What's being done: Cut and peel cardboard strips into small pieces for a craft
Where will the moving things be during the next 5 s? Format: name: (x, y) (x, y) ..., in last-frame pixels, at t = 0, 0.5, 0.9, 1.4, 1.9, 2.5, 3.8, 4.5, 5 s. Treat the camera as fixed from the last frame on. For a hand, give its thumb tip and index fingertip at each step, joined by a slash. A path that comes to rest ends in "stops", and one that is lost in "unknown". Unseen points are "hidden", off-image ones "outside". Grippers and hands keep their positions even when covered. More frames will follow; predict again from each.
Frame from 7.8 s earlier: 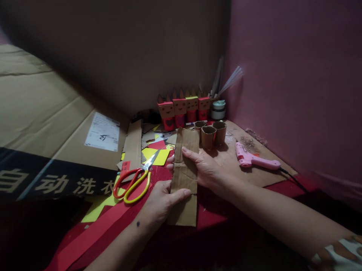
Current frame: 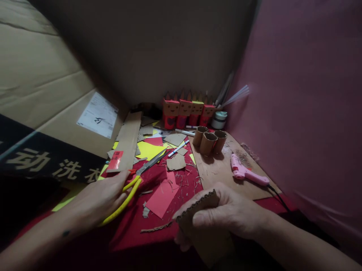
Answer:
creased brown cardboard strip: (208, 232) (205, 202) (186, 179) (184, 176) (180, 169) (174, 167) (174, 171) (173, 173) (178, 176)
right hand: (195, 224)/(179, 230) (202, 159)/(190, 162) (193, 142)/(186, 141) (189, 142)/(183, 144) (184, 154)/(181, 151) (180, 161)/(188, 165) (181, 164)/(190, 165) (181, 165)/(191, 166) (179, 163)/(175, 159)

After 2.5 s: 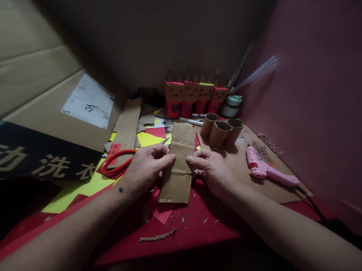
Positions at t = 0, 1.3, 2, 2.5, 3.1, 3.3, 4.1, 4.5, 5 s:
creased brown cardboard strip: (179, 163) (179, 168) (178, 171) (184, 175) (187, 178) (188, 178) (188, 178) (187, 177) (187, 174)
light blue pencil: hidden hidden hidden hidden hidden hidden hidden (98, 145) (78, 143)
left hand: (179, 156)/(169, 162) (176, 156)/(169, 159) (176, 158)/(168, 160) (182, 164)/(175, 167) (101, 158)/(101, 165) (107, 158)/(107, 163) (100, 153)/(103, 154) (91, 153)/(97, 154) (91, 117)/(88, 101)
right hand: (186, 157)/(195, 160) (187, 159)/(198, 161) (187, 161)/(199, 162) (184, 159)/(179, 154) (185, 161)/(182, 155) (187, 161)/(183, 153) (186, 162)/(182, 156) (184, 161)/(182, 156) (187, 160)/(183, 153)

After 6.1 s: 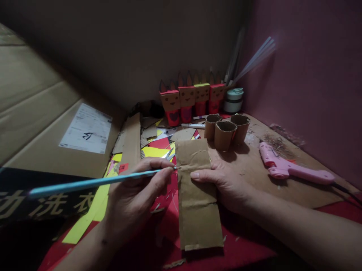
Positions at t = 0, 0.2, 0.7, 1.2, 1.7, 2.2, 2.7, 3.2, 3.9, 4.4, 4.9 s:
creased brown cardboard strip: (197, 193) (198, 193) (198, 193) (199, 193) (200, 193) (201, 193) (201, 192) (201, 183) (199, 184) (194, 178) (195, 176)
light blue pencil: (110, 180) (113, 172) (116, 169) (115, 173) (105, 169) (110, 180) (121, 175) (141, 143) (182, 159) (177, 156) (168, 150)
left hand: (167, 169)/(172, 172) (166, 167)/(172, 173) (169, 166)/(176, 174) (169, 168)/(177, 178) (162, 165)/(168, 177) (169, 172)/(177, 181) (169, 170)/(174, 180) (171, 165)/(171, 176) (196, 185)/(200, 177) (192, 180)/(196, 170) (177, 164)/(182, 170)
right hand: (192, 179)/(180, 170) (191, 178)/(181, 170) (191, 178)/(180, 170) (190, 178)/(180, 172) (191, 176)/(182, 168) (191, 176)/(181, 168) (192, 175)/(182, 166) (195, 167)/(188, 158) (193, 170)/(184, 158) (187, 183)/(177, 172) (189, 178)/(180, 165)

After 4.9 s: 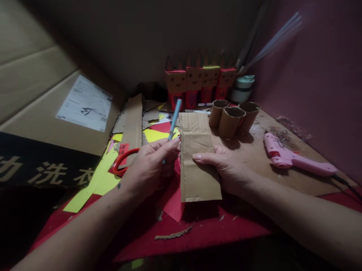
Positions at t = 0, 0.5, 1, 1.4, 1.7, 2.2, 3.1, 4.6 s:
light blue pencil: (173, 128) (122, 130) (125, 139) (130, 141) (111, 123) (126, 137) (121, 131) (123, 128)
left hand: (182, 143)/(186, 150) (168, 145)/(178, 153) (176, 152)/(181, 160) (179, 154)/(181, 156) (165, 141)/(172, 150) (175, 151)/(183, 158) (167, 145)/(178, 155) (168, 145)/(174, 159)
right hand: (193, 157)/(184, 145) (196, 154)/(188, 137) stops

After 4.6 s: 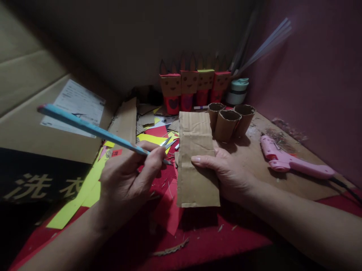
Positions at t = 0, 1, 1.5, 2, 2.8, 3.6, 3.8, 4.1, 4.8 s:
creased brown cardboard strip: (197, 159) (197, 154) (195, 157) (196, 161) (201, 163) hidden hidden hidden (208, 188)
light blue pencil: (110, 136) (162, 151) (147, 140) hidden hidden (78, 167) stops
smooth brown cardboard strip: hidden hidden hidden hidden (148, 125) (187, 161) (186, 166) (186, 174) (180, 154)
left hand: (162, 153)/(169, 167) (177, 163)/(174, 162) (150, 148)/(146, 134) unknown
right hand: (193, 159)/(184, 141) (194, 155)/(186, 140) (192, 155)/(187, 145) (193, 158)/(185, 146) (192, 158)/(188, 147) (192, 162)/(189, 165) (190, 168)/(190, 171) (189, 174)/(191, 179) (189, 148)/(186, 147)

